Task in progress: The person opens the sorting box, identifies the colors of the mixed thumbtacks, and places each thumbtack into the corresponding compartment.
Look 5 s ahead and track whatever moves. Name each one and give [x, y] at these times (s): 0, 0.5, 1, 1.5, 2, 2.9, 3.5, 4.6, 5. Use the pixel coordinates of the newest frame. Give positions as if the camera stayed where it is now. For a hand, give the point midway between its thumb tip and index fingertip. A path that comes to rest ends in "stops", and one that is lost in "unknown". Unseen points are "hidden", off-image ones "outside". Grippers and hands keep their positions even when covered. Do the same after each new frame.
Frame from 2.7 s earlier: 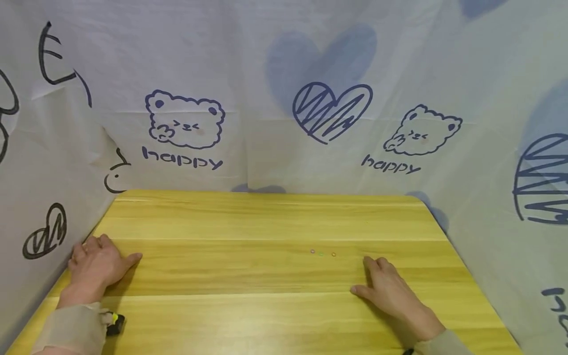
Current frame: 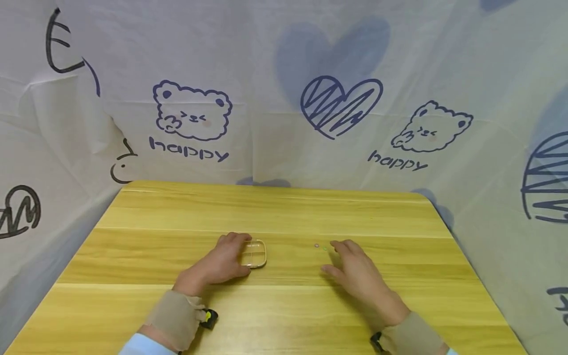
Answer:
yellow sorting box with clear hinged lid: [251, 253] [277, 262] [287, 258] [287, 258] [285, 260] [284, 258] [284, 258] [284, 258] [278, 260]
left hand: [250, 249] [273, 254] [282, 252] [278, 255] [279, 256] [279, 256] [279, 256] [279, 258] [272, 258]
right hand: [323, 250] [309, 251] [294, 249] [284, 252] [284, 255] [282, 254] [282, 255] [282, 257] [277, 261]

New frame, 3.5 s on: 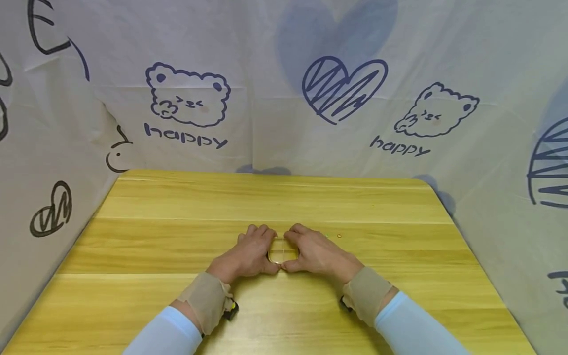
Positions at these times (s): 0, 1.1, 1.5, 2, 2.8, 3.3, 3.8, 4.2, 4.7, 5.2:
right hand: [281, 247] [280, 248] [275, 253] [279, 250] [278, 251] [279, 250] [279, 249] [281, 242] [289, 229] [289, 224]

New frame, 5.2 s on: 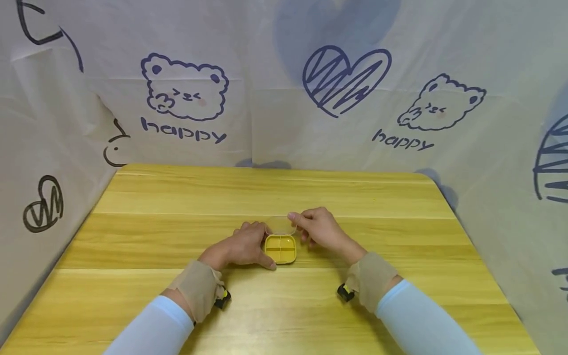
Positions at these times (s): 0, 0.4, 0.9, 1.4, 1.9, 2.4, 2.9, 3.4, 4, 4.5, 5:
right hand: [289, 220] [311, 211] [344, 216] [366, 209] [378, 196] [372, 196] [370, 198] [370, 199] [371, 200] [368, 196] [349, 205]

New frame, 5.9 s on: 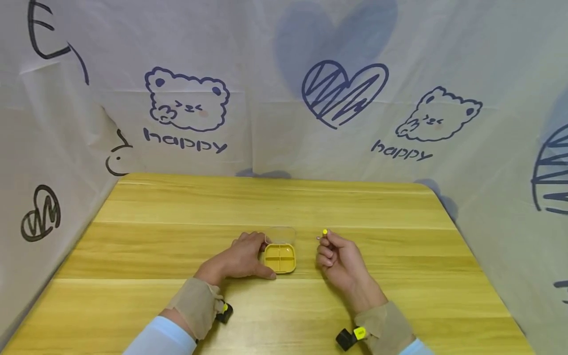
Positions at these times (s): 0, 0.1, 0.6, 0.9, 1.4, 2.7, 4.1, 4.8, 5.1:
yellow thumbtack: [325, 232] [325, 233] [326, 234] [326, 235] [323, 235] hidden hidden [272, 253] [272, 253]
right hand: [323, 230] [322, 231] [321, 233] [321, 234] [320, 234] [279, 241] [273, 246] [276, 248] [298, 237]

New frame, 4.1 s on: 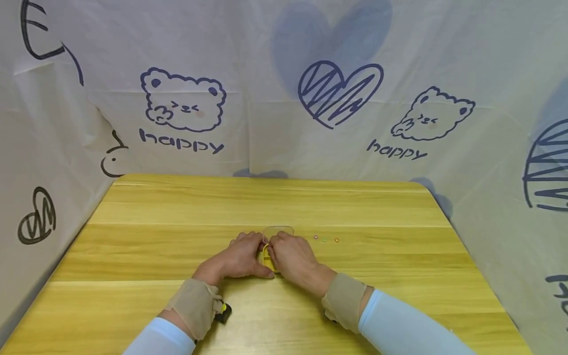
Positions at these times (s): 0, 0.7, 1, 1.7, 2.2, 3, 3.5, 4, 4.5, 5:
red thumbtack: [336, 241] [336, 241] [336, 241] [336, 241] [337, 240] hidden hidden [325, 230] [313, 228] [313, 226]
right hand: [271, 246] [274, 247] [296, 236] [337, 234] [333, 237] [333, 236] [335, 234] [323, 228] [313, 226] [312, 227]

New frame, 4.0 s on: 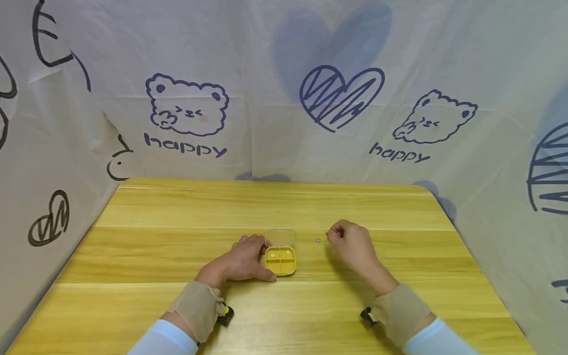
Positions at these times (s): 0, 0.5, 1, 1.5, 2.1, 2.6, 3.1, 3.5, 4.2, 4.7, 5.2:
red thumbtack: [327, 233] [315, 231] [315, 229] [317, 232] [321, 233] [320, 233] [321, 234] [308, 234] hidden hidden hidden
right hand: [325, 231] [315, 229] [314, 229] [316, 231] [317, 232] [317, 233] [317, 233] [306, 233] [287, 247] stops

